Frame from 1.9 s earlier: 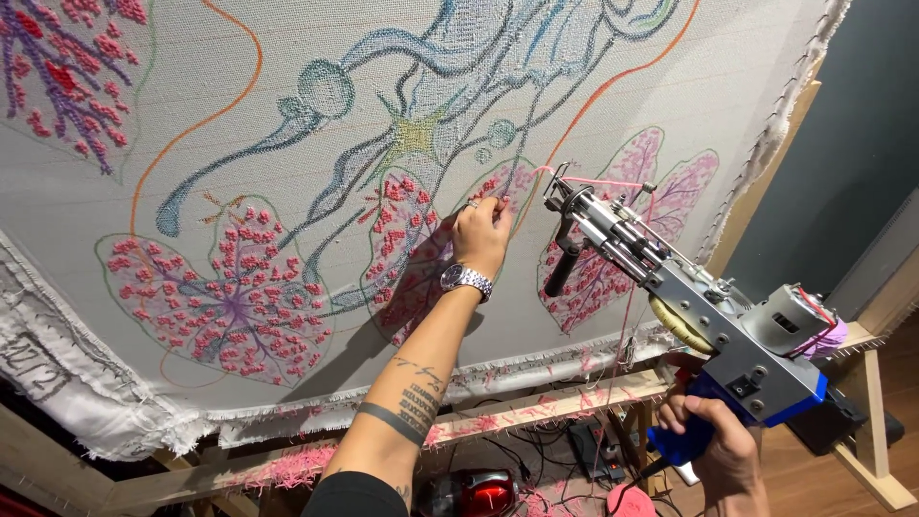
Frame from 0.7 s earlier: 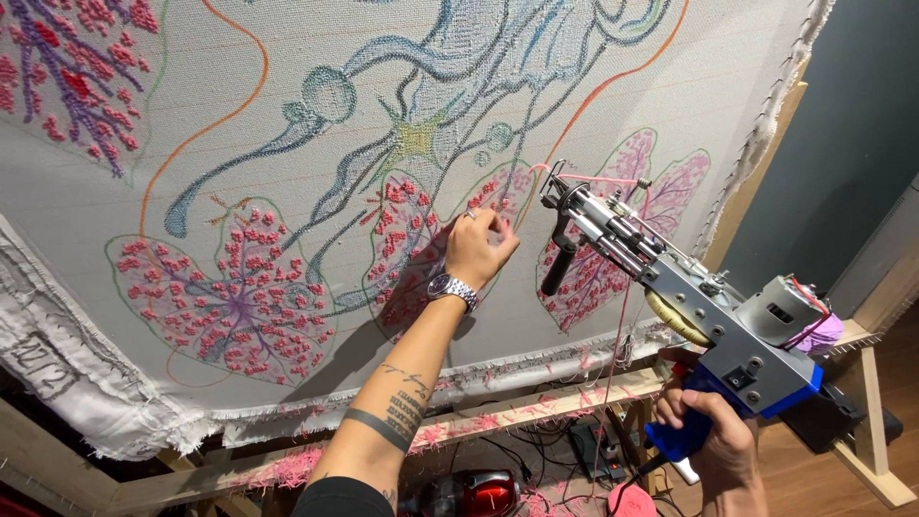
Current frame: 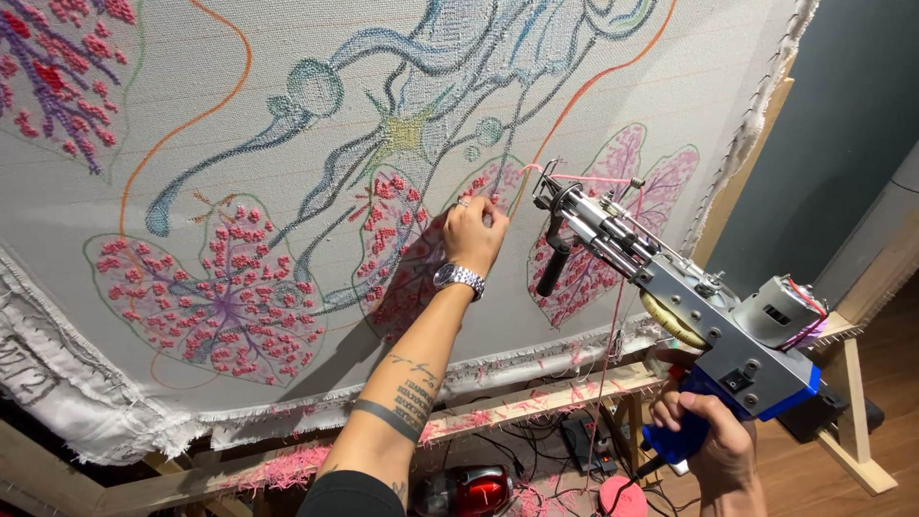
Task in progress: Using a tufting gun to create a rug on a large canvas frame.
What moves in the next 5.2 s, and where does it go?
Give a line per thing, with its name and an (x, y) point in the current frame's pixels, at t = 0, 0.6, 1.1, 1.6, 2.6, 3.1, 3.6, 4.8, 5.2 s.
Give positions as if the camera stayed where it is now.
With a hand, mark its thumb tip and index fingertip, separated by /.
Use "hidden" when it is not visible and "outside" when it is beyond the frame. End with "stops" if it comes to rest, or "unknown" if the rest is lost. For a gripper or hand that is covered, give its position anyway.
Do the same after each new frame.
silver and blue tufting gun: (698, 317) (694, 323) (709, 324) (675, 319) (671, 317) (672, 307) (685, 280) (613, 251) (601, 244)
left hand: (495, 212)/(489, 213) (510, 247)/(495, 245) (531, 317)/(536, 283) (559, 315)/(576, 312) (546, 339)/(545, 345) (555, 318)/(574, 317) (571, 292)/(581, 289) (544, 259)/(547, 259) (545, 246)/(545, 242)
right hand: (691, 396)/(680, 416) (690, 402)/(682, 422) (712, 412)/(679, 384) (716, 397)/(669, 358) (712, 395)/(665, 356) (716, 389)/(684, 361) (719, 373)/(698, 350) (631, 326)/(623, 312) (613, 319)/(610, 312)

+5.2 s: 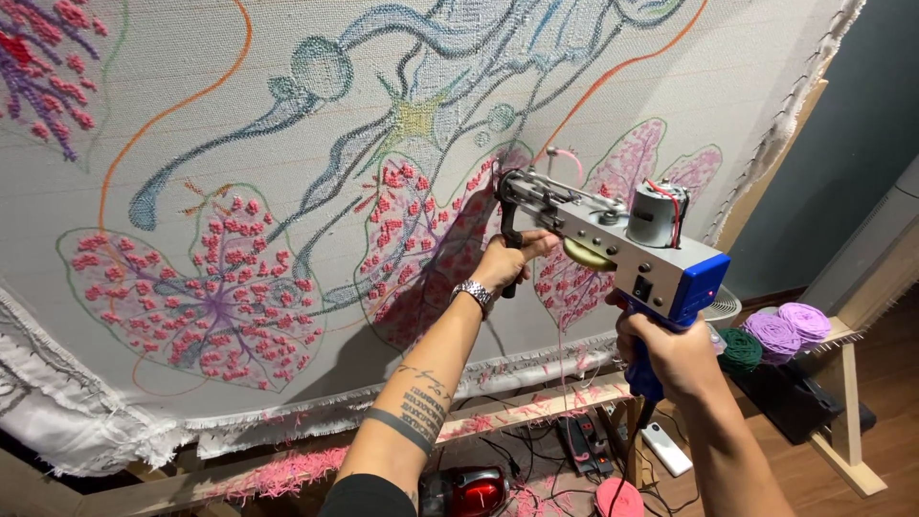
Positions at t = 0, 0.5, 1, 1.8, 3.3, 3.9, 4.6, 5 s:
silver and blue tufting gun: (615, 243) (646, 245) (708, 263) (658, 252) (693, 266) (711, 268) (683, 272) (691, 278)
left hand: (555, 243)/(554, 238) (568, 253)/(568, 245) (592, 272)/(601, 268) (579, 268)/(580, 270) (602, 267)/(604, 267) (599, 281)/(595, 284) (592, 289)/(592, 289) (599, 294)/(597, 286)
right hand: (629, 320)/(625, 313) (671, 327)/(666, 313) (742, 359)/(725, 334) (684, 334)/(669, 315) (736, 358)/(717, 333) (748, 362)/(718, 330) (720, 362)/(692, 338) (733, 371)/(702, 344)

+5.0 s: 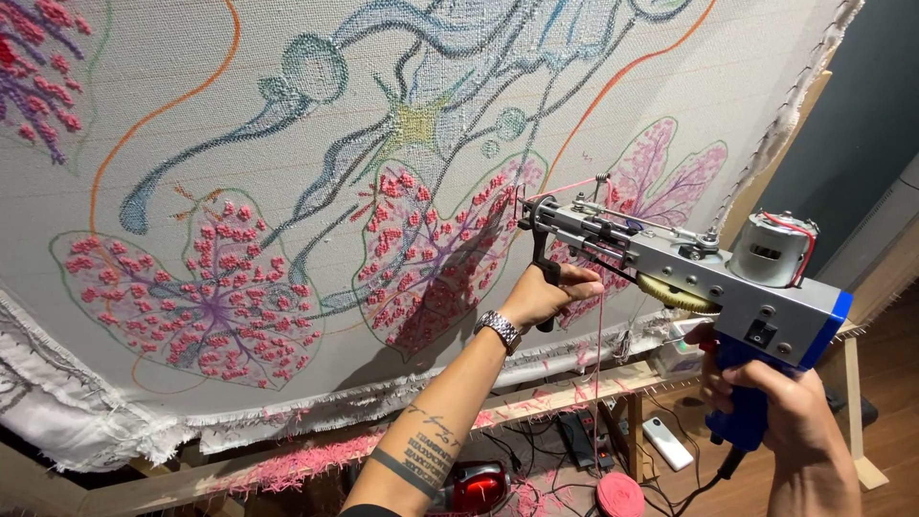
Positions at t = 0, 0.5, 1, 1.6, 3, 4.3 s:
silver and blue tufting gun: (692, 277) (688, 274) (662, 258) (624, 251) (741, 288) (735, 294)
left hand: (598, 292)/(596, 284) (596, 288)/(592, 280) (585, 267)/(583, 264) (566, 247)/(561, 243) (500, 206)/(494, 189) (485, 194)/(491, 188)
right hand: (735, 373)/(703, 344) (728, 369)/(705, 346) (694, 346)/(679, 331) (641, 333)/(631, 316) (763, 392)/(733, 352) (765, 401)/(737, 357)

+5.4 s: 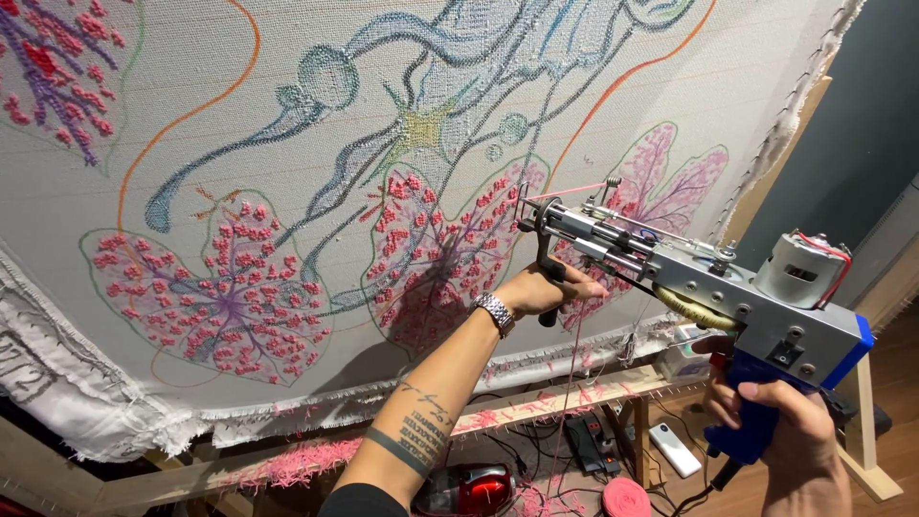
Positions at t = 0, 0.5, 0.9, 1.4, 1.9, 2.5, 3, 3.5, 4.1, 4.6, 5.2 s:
silver and blue tufting gun: (714, 293) (703, 289) (691, 276) (681, 269) (628, 250) (631, 254) (676, 261) (720, 269) (673, 262) (672, 268) (663, 262)
left hand: (599, 292)/(602, 293) (591, 296)/(590, 298) (593, 287)/(593, 290) (588, 278)/(593, 271) (564, 243)/(570, 250) (565, 241)/(566, 244) (586, 255)/(594, 255) (604, 275)/(611, 275) (585, 275)/(590, 275) (588, 272)/(589, 270) (581, 267)/(581, 268)
right hand: (754, 387)/(721, 357) (738, 382)/(709, 359) (726, 368)/(709, 348) (714, 353)/(706, 337) (638, 324)/(627, 309) (633, 322)/(624, 312) (695, 340)/(696, 334) (747, 358)/(739, 345) (695, 346)/(692, 346) (693, 348)/(692, 347) (682, 341)/(682, 338)

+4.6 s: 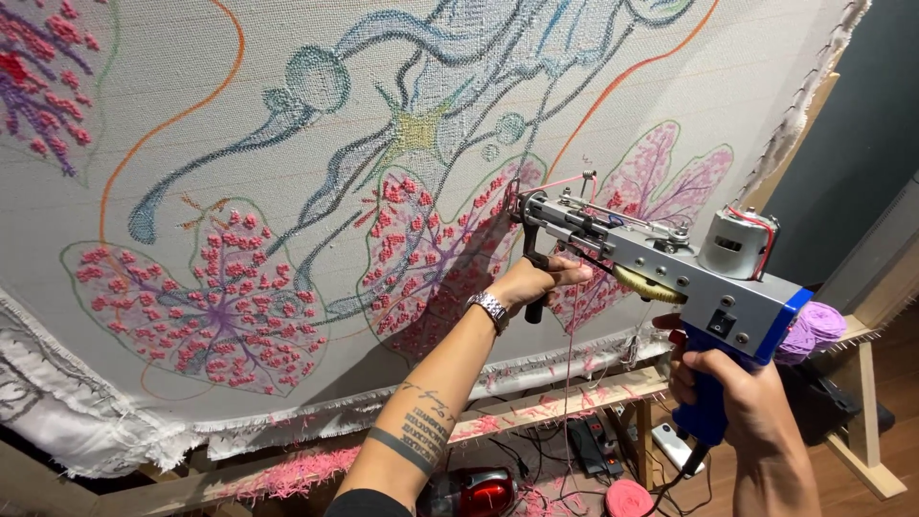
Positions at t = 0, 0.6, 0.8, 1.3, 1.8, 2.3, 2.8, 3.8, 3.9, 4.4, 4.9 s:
silver and blue tufting gun: (668, 270) (658, 263) (645, 266) (621, 259) (627, 253) (679, 268) (728, 294) (758, 326) (753, 326) (751, 330) (741, 332)
left hand: (583, 275)/(584, 271) (576, 269)/(576, 270) (571, 261)/(574, 260) (557, 243)/(560, 249) (562, 237)/(565, 240) (588, 258)/(600, 260) (605, 262)/(612, 261) (516, 193)/(508, 197) (517, 201)/(510, 205) (532, 198)/(521, 189) (516, 175)/(511, 175)
right hand: (689, 352)/(689, 351) (678, 345)/(678, 341) (669, 343)/(668, 332) (634, 333)/(628, 326) (645, 327)/(635, 315) (706, 353)/(701, 340) (741, 384)/(718, 366) (761, 419)/(726, 392) (760, 421)/(722, 388) (755, 424)/(732, 420) (748, 428)/(720, 425)

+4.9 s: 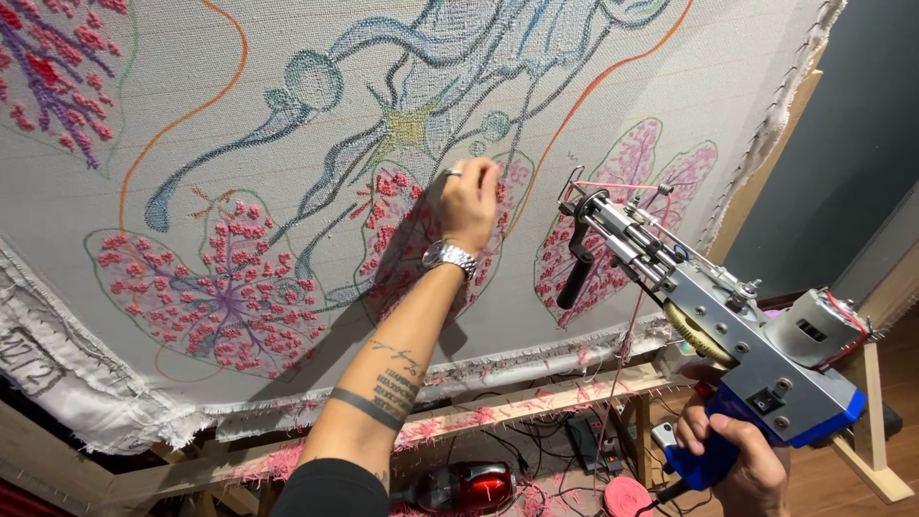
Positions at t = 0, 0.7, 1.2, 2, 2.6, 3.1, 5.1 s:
silver and blue tufting gun: (718, 325) (678, 316) (688, 305) (640, 265) (612, 260) (600, 275) (634, 278)
left hand: (499, 172)/(496, 173) (553, 291)/(564, 276) (558, 295)/(571, 290) (538, 297)/(556, 278) (514, 299)/(525, 295) (507, 316)/(519, 308) unknown
right hand: (721, 418)/(696, 415) (713, 400)/(688, 376) (726, 391)/(691, 359) (709, 345)/(675, 324) (649, 299)/(661, 293) (644, 319)/(638, 317) (672, 335)/(654, 327)

